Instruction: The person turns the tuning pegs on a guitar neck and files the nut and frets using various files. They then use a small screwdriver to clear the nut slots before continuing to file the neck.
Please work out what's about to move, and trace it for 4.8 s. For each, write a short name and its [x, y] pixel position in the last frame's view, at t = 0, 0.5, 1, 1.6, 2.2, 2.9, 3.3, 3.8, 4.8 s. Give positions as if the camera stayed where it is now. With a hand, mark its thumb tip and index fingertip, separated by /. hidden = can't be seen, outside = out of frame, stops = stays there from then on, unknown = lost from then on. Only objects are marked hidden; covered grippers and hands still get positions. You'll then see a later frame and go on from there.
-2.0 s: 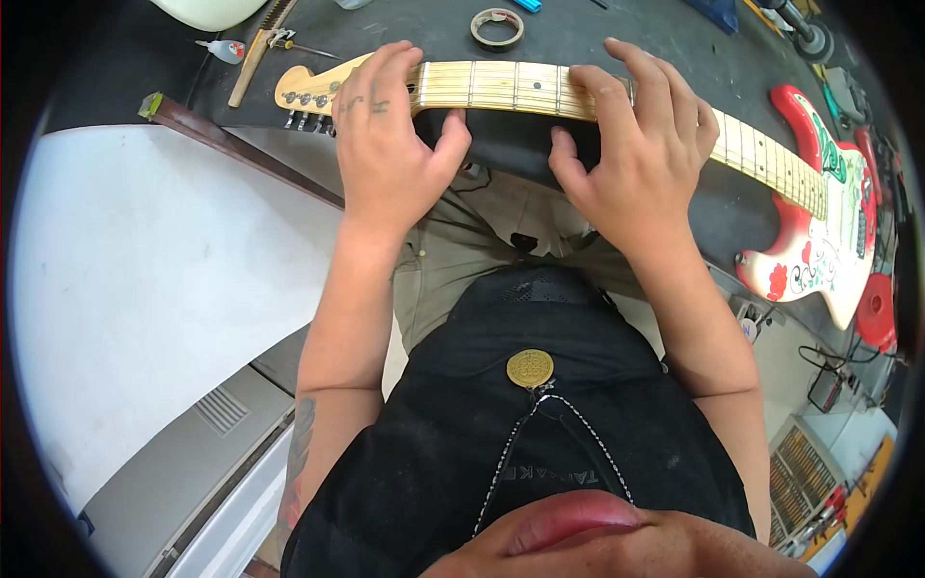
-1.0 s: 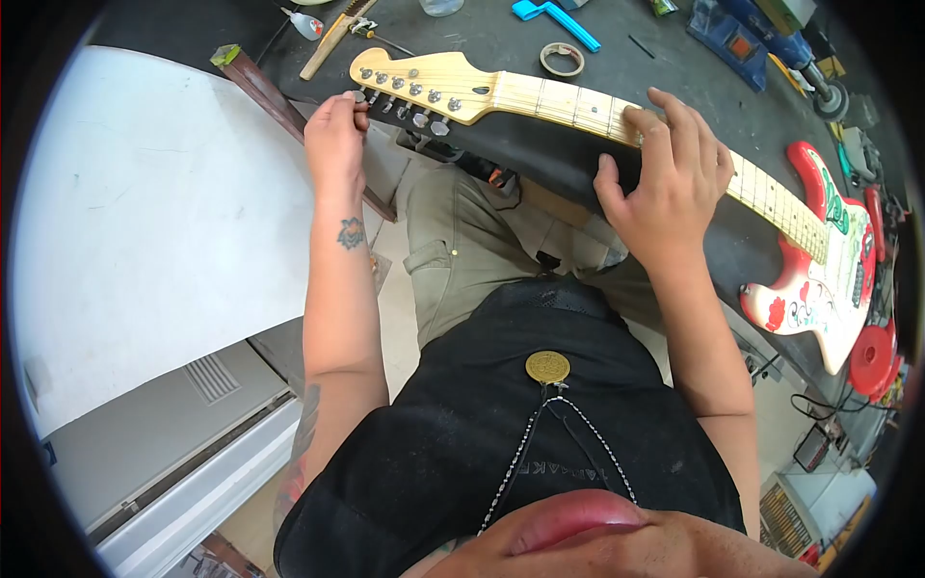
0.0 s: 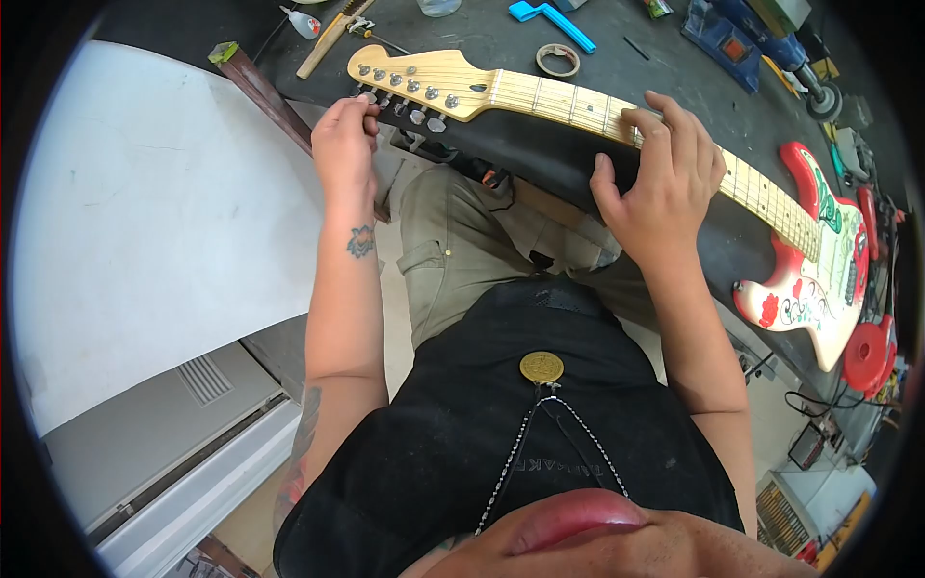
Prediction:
red and white floral electric guitar: [731, 176] [731, 177] [733, 178] [733, 177] [734, 177] [734, 177] [724, 171] [756, 191] [739, 178]
left hand: [360, 97]/[375, 106] [385, 105]/[378, 110] [378, 100]/[388, 111] [394, 103]/[409, 114] [410, 106]/[421, 123] [423, 120]/[447, 128] [489, 142]/[486, 115] [553, 192]/[599, 122] [578, 207]/[633, 136]

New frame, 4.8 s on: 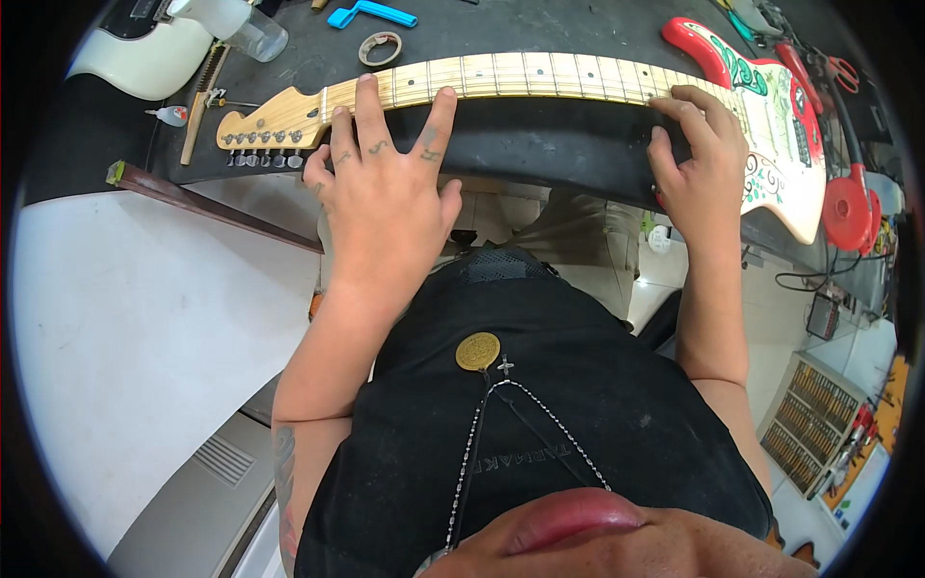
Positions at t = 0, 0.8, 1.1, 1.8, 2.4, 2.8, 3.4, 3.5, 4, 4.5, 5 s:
red and white floral electric guitar: [600, 77] [627, 77] [638, 80] [641, 80] [634, 75] [626, 72] [621, 73] [622, 74] [611, 89] [614, 88] [629, 78]
left hand: [442, 179]/[455, 89] [349, 139]/[328, 107] [357, 147]/[337, 106] [357, 152]/[343, 116] [311, 124]/[304, 112] [312, 130]/[304, 111] [312, 116]/[307, 94] [314, 116]/[308, 95] [309, 126]/[307, 100] [310, 124]/[311, 85] [311, 119]/[308, 103]
right hand: [662, 130]/[658, 103] [474, 117]/[456, 88] [479, 114]/[450, 90] [478, 117]/[450, 95] [431, 103]/[422, 85] [347, 113]/[341, 106] [336, 105]/[336, 88] [340, 99]/[338, 88] [338, 122]/[335, 94] [341, 122]/[338, 103] [363, 102]/[359, 82]

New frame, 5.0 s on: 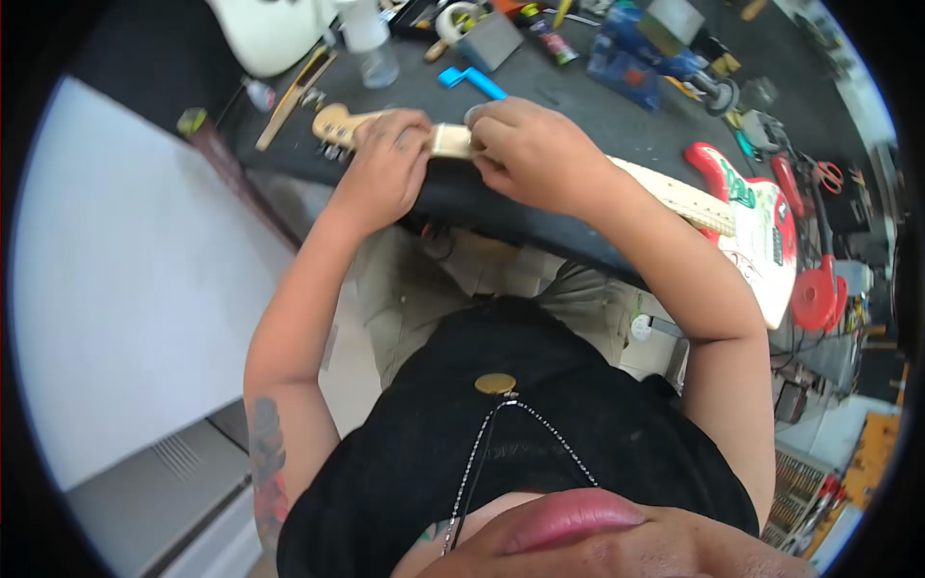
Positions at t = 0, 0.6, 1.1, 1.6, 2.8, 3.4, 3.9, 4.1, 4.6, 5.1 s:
red and white floral electric guitar: [647, 184] [631, 191] stops
small yellow and black screwdriver: hidden hidden hidden hidden hidden hidden hidden [324, 92] [453, 144] [489, 117]
left hand: [420, 158]/[425, 143] [454, 187]/[457, 177] [517, 216]/[527, 211] [518, 208]/[522, 201] [520, 209]/[525, 193] [521, 215]/[525, 200] [296, 103]/[306, 95] [305, 101]/[314, 95] [434, 142]/[435, 128] [458, 156]/[441, 136]
right hand: [482, 162]/[486, 146] outside unknown

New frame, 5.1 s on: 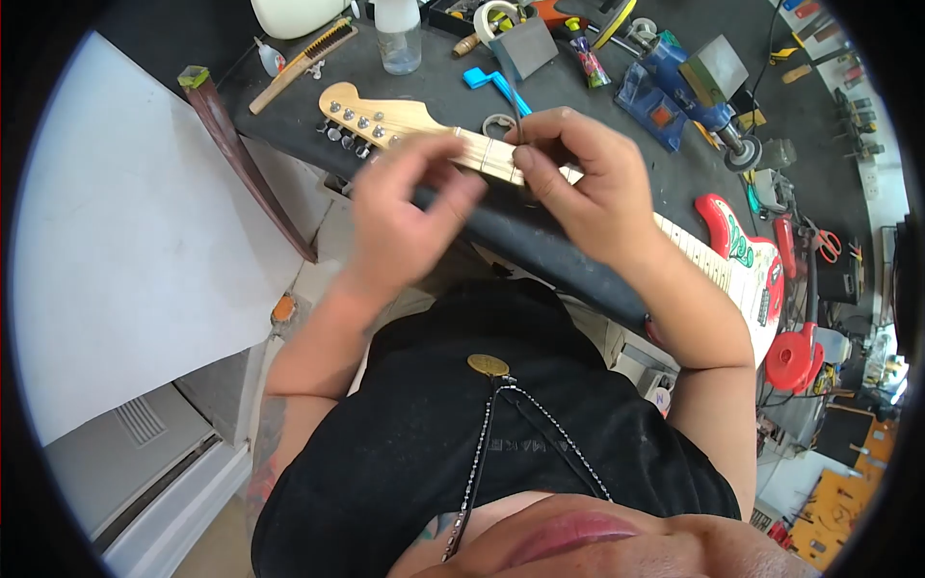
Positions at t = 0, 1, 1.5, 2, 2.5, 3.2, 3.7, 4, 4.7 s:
red and white floral electric guitar: [653, 231] [640, 217] [639, 217] [634, 216] [631, 218] [617, 210] [610, 237] [624, 237] [624, 232]
small yellow and black screwdriver: [519, 147] [478, 166] [486, 169] [485, 170] [482, 169] [467, 163] [751, 51] hidden hidden
left hand: [474, 179]/[459, 152] [430, 162]/[409, 101] [429, 160]/[411, 102] [431, 161]/[411, 104] [432, 159]/[422, 101] [431, 161]/[415, 104] [427, 161]/[405, 103] [424, 163]/[406, 111] [424, 163]/[405, 116]
right hand: [516, 158]/[514, 144] [515, 186]/[483, 161] [521, 186]/[489, 162] [518, 190]/[490, 166] [514, 188]/[486, 166] [508, 183]/[480, 162] [700, 42]/[702, 17] unknown

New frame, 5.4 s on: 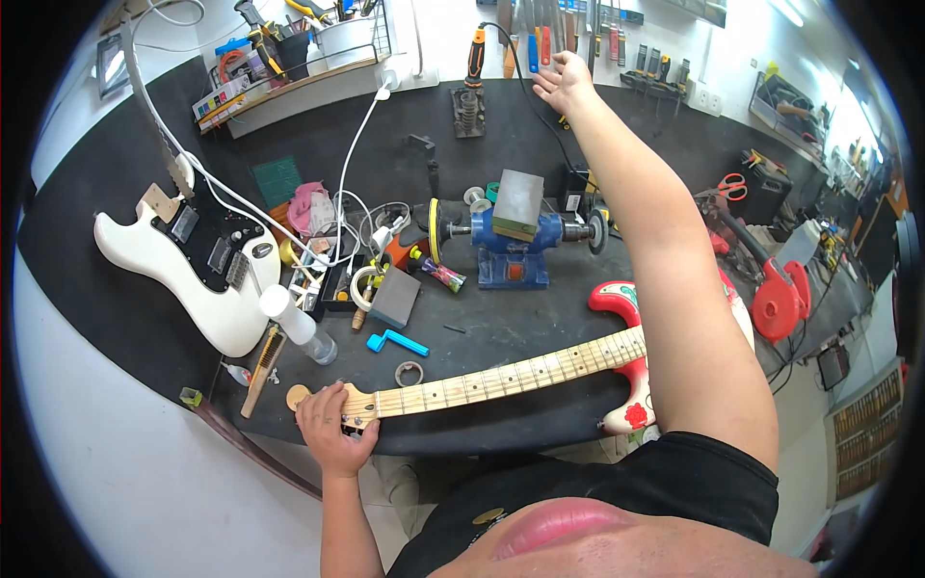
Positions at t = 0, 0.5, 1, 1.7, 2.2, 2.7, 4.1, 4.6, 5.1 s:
red and white floral electric guitar: [564, 366] [563, 367] [562, 367] [567, 362] [567, 365] [554, 365] [490, 380] stops
long slim metal file: hidden hidden hidden [546, 29] [543, 46] hidden [419, 404] [406, 407] [400, 409]
right hand: [551, 54]/[547, 59] [542, 57]/[530, 67] [537, 55]/[525, 61] [546, 22]/[546, 27] [534, 51]/[537, 63] [566, 37]/[573, 36] [469, 394]/[414, 397] [467, 399]/[408, 399] [466, 402]/[408, 401]

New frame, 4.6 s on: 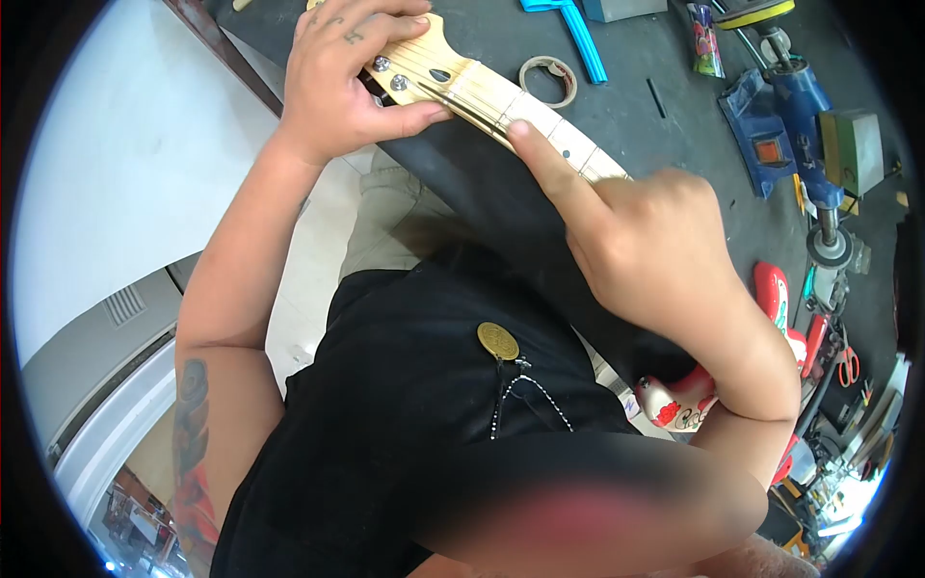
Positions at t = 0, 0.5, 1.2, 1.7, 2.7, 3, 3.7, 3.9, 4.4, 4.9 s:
long slim metal file: [504, 133] [490, 125] [505, 134] [514, 139] [493, 123] [504, 133] [497, 128] [519, 146] [523, 148] [516, 141]

